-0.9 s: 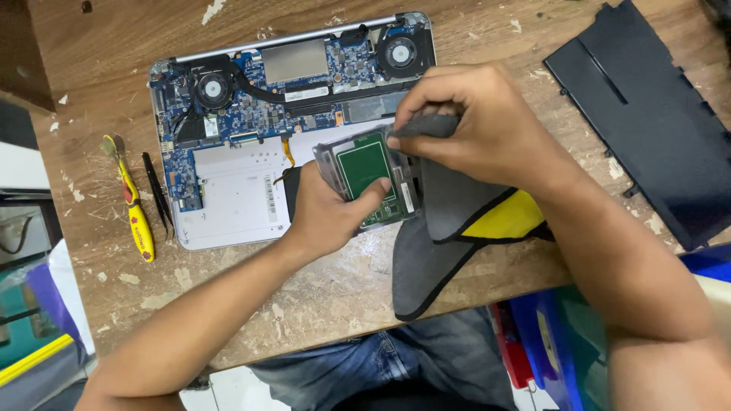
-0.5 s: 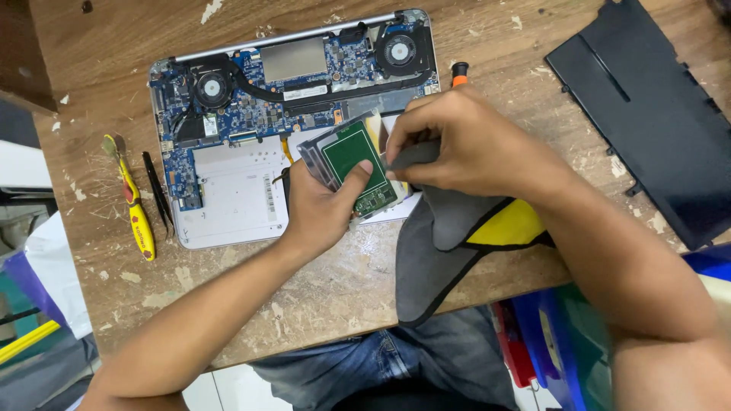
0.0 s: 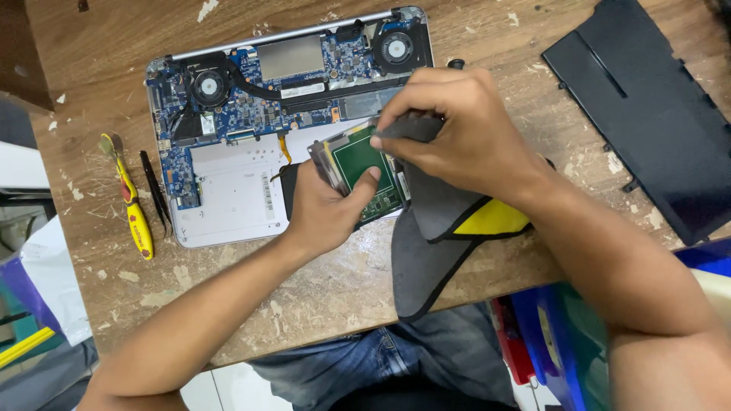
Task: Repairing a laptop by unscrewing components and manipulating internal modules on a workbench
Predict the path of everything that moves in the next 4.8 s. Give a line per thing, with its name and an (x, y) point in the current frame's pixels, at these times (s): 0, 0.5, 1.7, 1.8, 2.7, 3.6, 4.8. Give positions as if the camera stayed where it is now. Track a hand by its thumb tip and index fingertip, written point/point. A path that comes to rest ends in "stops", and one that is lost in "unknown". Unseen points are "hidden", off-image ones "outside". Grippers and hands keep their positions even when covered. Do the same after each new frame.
touchpad module with green circuit board: (360, 171) (357, 171) (358, 174) (358, 171) (336, 152) (345, 153) (323, 131)
left hand: (374, 166)/(372, 171) (370, 164)/(371, 151) (372, 166)/(372, 152) (368, 162)/(369, 173) (340, 145)/(330, 126) (344, 146)/(341, 130) (293, 134)/(313, 110)
right hand: (369, 143)/(382, 131) (366, 115)/(385, 108) (368, 131)/(384, 124) (369, 139)/(383, 128) (392, 178)/(394, 158) (372, 161)/(387, 144) (404, 177)/(396, 168)

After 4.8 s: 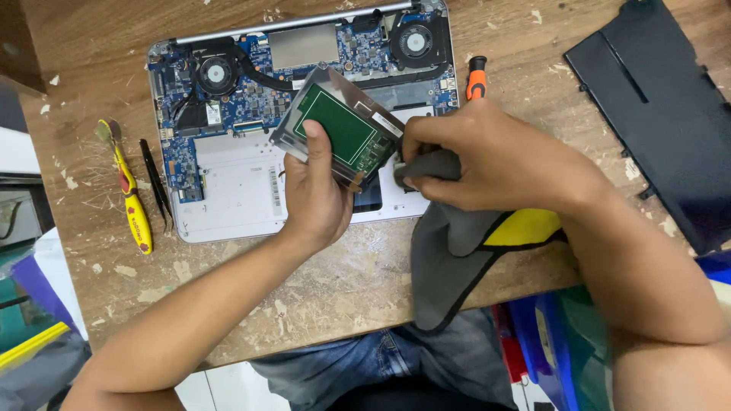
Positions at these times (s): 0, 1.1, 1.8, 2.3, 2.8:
touchpad module with green circuit board: (338, 127) (343, 130) (345, 133) (351, 135) (347, 130)
gray and yellow cleaning cloth: (471, 231) (470, 227) (480, 224) (485, 214) (483, 219)
left hand: (308, 130)/(327, 104) (326, 126)/(341, 100) (324, 124)/(340, 101) (328, 128)/(342, 105) (324, 122)/(344, 102)
right hand: (423, 179)/(415, 169) (404, 153)/(413, 143) (412, 149)/(428, 139) (440, 144)/(444, 139) (420, 158)/(435, 145)

